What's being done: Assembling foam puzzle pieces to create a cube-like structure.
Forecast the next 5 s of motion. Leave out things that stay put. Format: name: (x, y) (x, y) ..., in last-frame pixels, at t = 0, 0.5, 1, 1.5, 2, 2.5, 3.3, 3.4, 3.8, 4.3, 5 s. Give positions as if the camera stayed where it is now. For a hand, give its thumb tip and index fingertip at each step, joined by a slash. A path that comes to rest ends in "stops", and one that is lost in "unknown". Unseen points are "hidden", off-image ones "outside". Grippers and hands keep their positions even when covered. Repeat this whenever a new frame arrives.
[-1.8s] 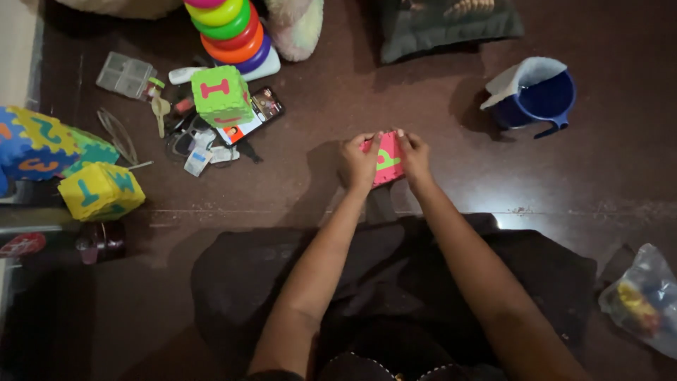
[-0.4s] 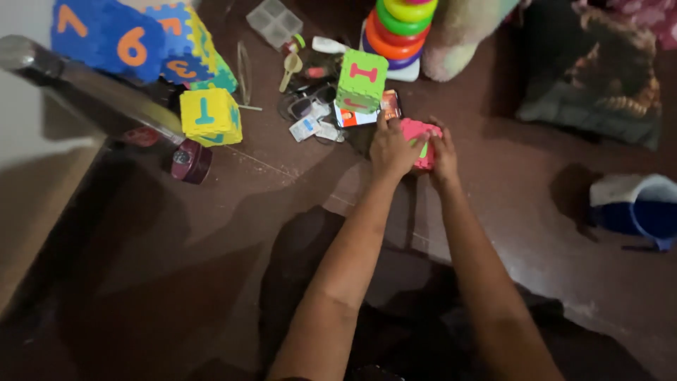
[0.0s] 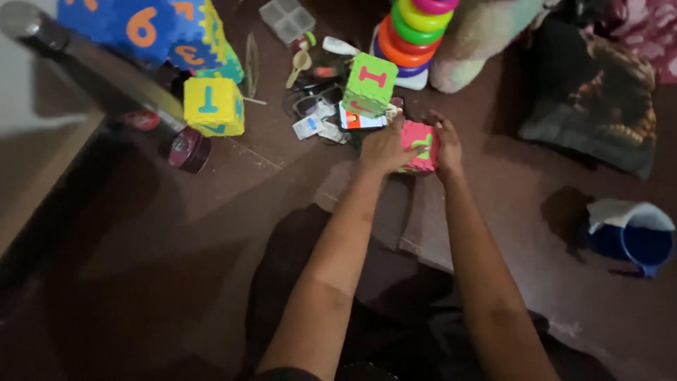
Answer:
pink foam letter cube: (417, 147) (417, 146) (417, 145) (415, 144) (417, 140) (418, 149) (450, 200) (454, 197) (466, 196) (459, 202) (451, 203)
left hand: (426, 149)/(397, 110) (426, 144)/(396, 110) (424, 143)/(393, 118) (421, 142)/(395, 125) (426, 144)/(403, 111) (412, 121)/(403, 131) (433, 213)/(448, 173) (434, 208)/(440, 173) (445, 202)/(462, 168) (441, 225)/(473, 183) (445, 184)/(436, 175)
right hand: (438, 124)/(430, 112) (440, 125)/(436, 112) (443, 130)/(432, 125) (442, 126)/(430, 121) (437, 126)/(431, 121) (434, 135)/(435, 144) (449, 237)/(480, 194) (450, 240)/(481, 191) (472, 230)/(487, 192) (495, 217)/(481, 194) (472, 202)/(474, 202)

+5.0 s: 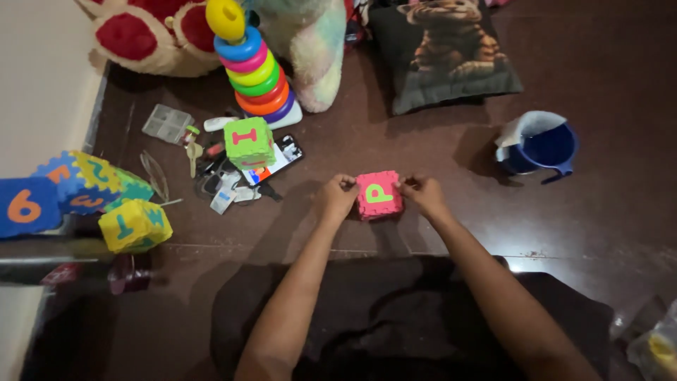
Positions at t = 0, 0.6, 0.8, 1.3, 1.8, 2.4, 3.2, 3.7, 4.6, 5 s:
pink foam letter cube: (379, 196) (378, 195) (376, 195) (383, 186) (382, 190) (382, 183) (386, 188) (385, 188) (374, 183) (371, 178)
pink foam tile with Q cutout: hidden hidden hidden (369, 183) (384, 195) (381, 178) (385, 186) (384, 184) (416, 160) (404, 200)
left hand: (359, 186)/(352, 182) (363, 188)/(355, 175) (360, 189)/(357, 175) (371, 193)/(375, 170) (388, 211)/(396, 198) (356, 187)/(352, 161) (378, 210)/(367, 163) (379, 204)/(363, 165) (369, 207)/(354, 163) (367, 191)/(351, 155)
right hand: (398, 185)/(402, 184) (405, 185)/(404, 183) (401, 191)/(401, 187) (404, 182)/(406, 178) (409, 188)/(407, 177) (383, 203)/(384, 187) (384, 206)/(385, 194) (383, 205)/(386, 193) (415, 180)/(405, 170) (401, 195)/(405, 195)

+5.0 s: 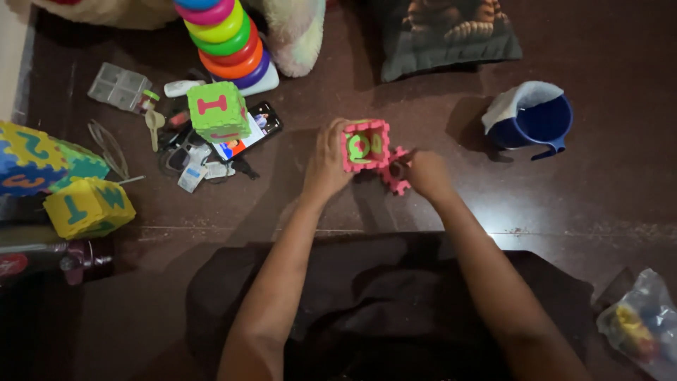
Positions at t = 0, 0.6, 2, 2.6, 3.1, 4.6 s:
pink foam letter cube: (365, 146) (385, 165) (357, 154) stops
green foam letter Q: (358, 146) hidden (402, 172) (401, 171) (399, 172) (403, 181)
left hand: (361, 162)/(345, 122) (378, 175)/(380, 137) (386, 203)/(392, 177) (391, 191)/(401, 180) (390, 200)/(397, 176) (397, 185)/(388, 162)
right hand: (396, 165)/(400, 165) (386, 175)/(384, 169) (414, 171)/(414, 165) (414, 167)/(416, 165) (413, 168)/(416, 168) (409, 175)/(413, 168)

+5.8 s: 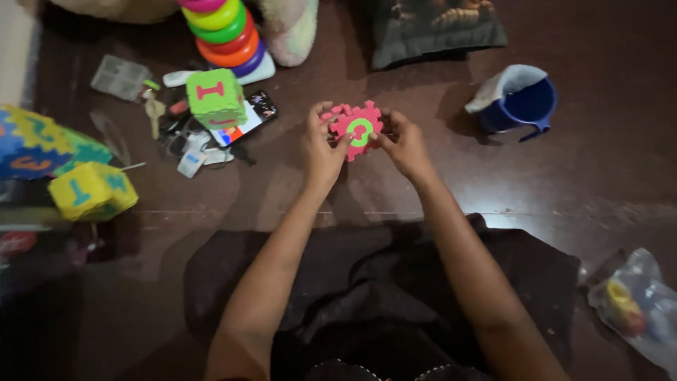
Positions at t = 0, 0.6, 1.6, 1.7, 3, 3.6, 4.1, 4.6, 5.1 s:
pink foam letter cube: (335, 121) (331, 142) (346, 144) (350, 145) (357, 151) (357, 146) (355, 148) (362, 149) (364, 148)
pink foam tile with Q cutout: (358, 130) (379, 136) (384, 158) (405, 144) (359, 148) (370, 140) (370, 140) (368, 140) (374, 139)
green foam letter Q: (359, 132) (380, 135) (387, 160) (407, 143) (359, 148) (374, 139) stops
left hand: (353, 134)/(330, 103) (333, 166)/(299, 119) (347, 167)/(314, 120) (347, 166)/(323, 123) (365, 166)/(352, 129) (364, 164)/(350, 121) (366, 165)/(353, 117) (367, 156)/(356, 119) (367, 151)/(356, 119)
right hand: (372, 135)/(377, 113) (391, 140)/(399, 127) (380, 164)/(397, 142) (390, 151)/(411, 131) (357, 175)/(357, 142) (377, 162)/(368, 129) (374, 163)/(366, 135) (374, 164)/(363, 144) (373, 166)/(365, 144)

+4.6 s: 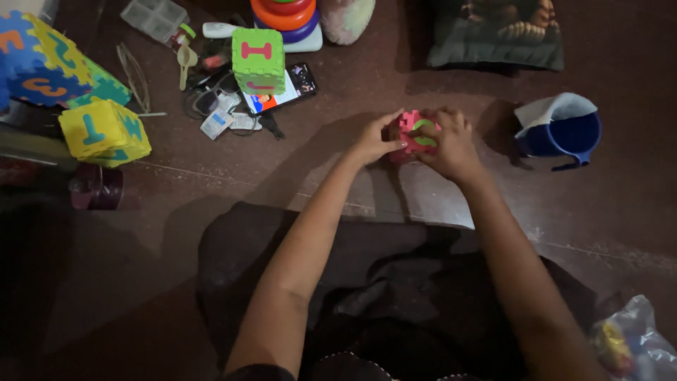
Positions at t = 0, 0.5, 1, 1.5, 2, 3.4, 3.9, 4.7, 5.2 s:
pink foam letter cube: (410, 139) (410, 139) (411, 141) (408, 144) (414, 140) (414, 141) (417, 143) (414, 143) (402, 159)
pink foam tile with Q cutout: (419, 131) (419, 132) (420, 134) (417, 136) (420, 133) (415, 137) (417, 138) (413, 139) (402, 153)
green foam letter Q: (423, 132) (422, 132) (423, 135) (419, 134) (419, 132) (414, 142) (428, 140) (451, 136) (428, 135)
left hand: (407, 148)/(404, 108) (405, 143)/(402, 109) (407, 140)/(400, 116) (400, 130)/(396, 123) (404, 132)/(408, 112) (418, 162)/(406, 110) (421, 168)/(417, 114) (407, 174)/(402, 114) (397, 136)/(392, 136)
right hand: (418, 156)/(413, 134) (415, 158)/(413, 135) (417, 157)/(414, 118) (417, 146)/(413, 127) (410, 148)/(409, 119) (428, 141)/(427, 134) (424, 128)/(427, 128) (458, 134)/(456, 128) (414, 131)/(426, 131)

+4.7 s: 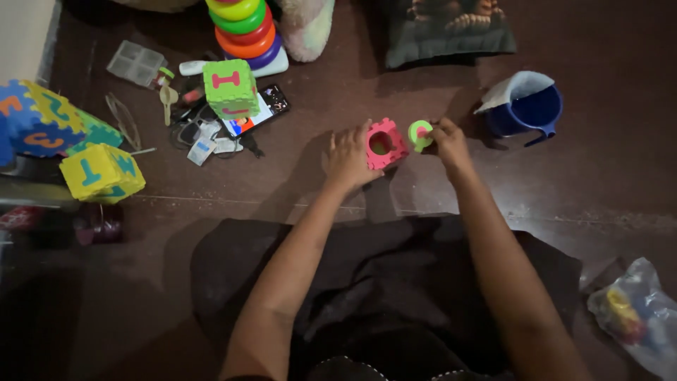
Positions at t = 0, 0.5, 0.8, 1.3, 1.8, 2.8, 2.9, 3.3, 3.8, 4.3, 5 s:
pink foam letter cube: (385, 146) (381, 163) (383, 163) (385, 165) (385, 160) (378, 154) (380, 153) (376, 152) (382, 154) (381, 158) (373, 152)
pink foam tile with Q cutout: (383, 143) (380, 157) (382, 160) (383, 162) (384, 157) (377, 151) (380, 150) (375, 149) (381, 150) (381, 154) (373, 147)
green foam letter Q: (421, 134) (400, 137) (401, 139) (420, 149) (416, 148) (410, 146) (409, 144) (404, 149) (414, 156) (412, 165) (397, 167)
left hand: (383, 177)/(369, 121) (373, 142)/(370, 142) (375, 143)/(377, 139) (388, 159)/(390, 133) (379, 141)/(375, 126) (359, 128)/(364, 127) (359, 127)/(368, 125) (358, 127)/(361, 127) (367, 128)/(369, 123) (360, 158)/(360, 152) (361, 161)/(356, 154)
right hand: (427, 131)/(425, 126) (385, 134)/(397, 133) (384, 141)/(397, 138) (409, 155)/(411, 150) (400, 141)/(401, 133) (397, 134)/(400, 132) (395, 132)/(399, 131) (394, 132)/(396, 131) (398, 146)/(401, 134) (396, 157)/(399, 148) (385, 163)/(388, 144)

